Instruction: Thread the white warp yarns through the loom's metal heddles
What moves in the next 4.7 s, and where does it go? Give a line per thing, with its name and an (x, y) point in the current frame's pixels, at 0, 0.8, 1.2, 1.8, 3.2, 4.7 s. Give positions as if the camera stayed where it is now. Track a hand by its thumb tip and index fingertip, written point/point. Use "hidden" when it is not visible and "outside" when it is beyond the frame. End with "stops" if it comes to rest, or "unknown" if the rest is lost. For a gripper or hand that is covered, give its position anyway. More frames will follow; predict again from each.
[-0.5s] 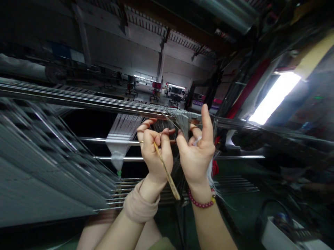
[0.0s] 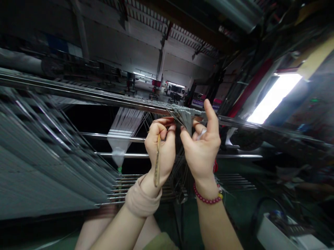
wooden threading stick: (158, 161) (57, 232) outside outside (97, 227) (96, 228)
bundle of loose white warp yarns: (205, 165) (188, 163) (176, 176) (182, 178) (154, 156) (142, 160)
bunch of grey metal heddles: (184, 125) (165, 144) (165, 144) (165, 144) (122, 153) (128, 147)
left hand: (172, 127)/(168, 139) (99, 174)/(101, 198) (60, 222)/(68, 210) (63, 215)/(63, 211) (122, 204)/(121, 194) (119, 203)/(119, 194)

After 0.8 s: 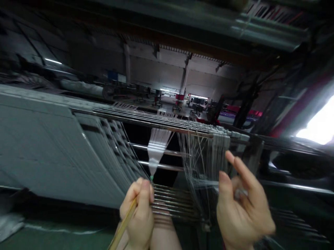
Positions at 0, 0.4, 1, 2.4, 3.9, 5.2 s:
wooden threading stick: (123, 225) (83, 240) (91, 234) (133, 231) (132, 232) (42, 214)
bundle of loose white warp yarns: (230, 189) (211, 199) (214, 202) (193, 175) (183, 178) (182, 176)
bunch of grey metal heddles: (196, 160) (196, 160) (196, 160) (154, 163) (158, 159) (149, 157)
left hand: (148, 183)/(148, 205) (108, 216)/(114, 207) (111, 210)/(113, 207) (151, 213)/(153, 204) (150, 213)/(151, 203) (105, 154)/(102, 135)
right hand: (219, 175)/(237, 157) (169, 203)/(159, 200) (172, 192)/(166, 188) (158, 141)/(150, 132) (150, 140)/(145, 128) (147, 138)/(142, 133)

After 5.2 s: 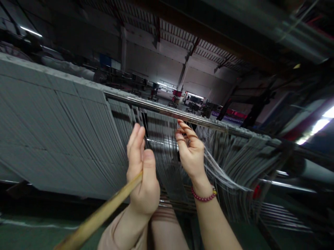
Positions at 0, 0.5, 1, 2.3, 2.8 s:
wooden threading stick: (100, 215) (91, 157) (95, 154) (97, 162) (160, 226)
bundle of loose white warp yarns: (224, 176) (221, 173) (220, 173) (221, 173) (241, 197)
bunch of grey metal heddles: (167, 153) (168, 153) (169, 154) (168, 153) (154, 153)
left hand: (150, 149)/(144, 128) (145, 124)/(151, 113) (147, 124)/(155, 116) (149, 128)/(159, 123) (188, 210)/(194, 216)
right hand: (179, 134)/(175, 129) (178, 133)/(174, 129) (175, 130)/(177, 123) (177, 131)/(176, 124) (199, 166)/(193, 168)

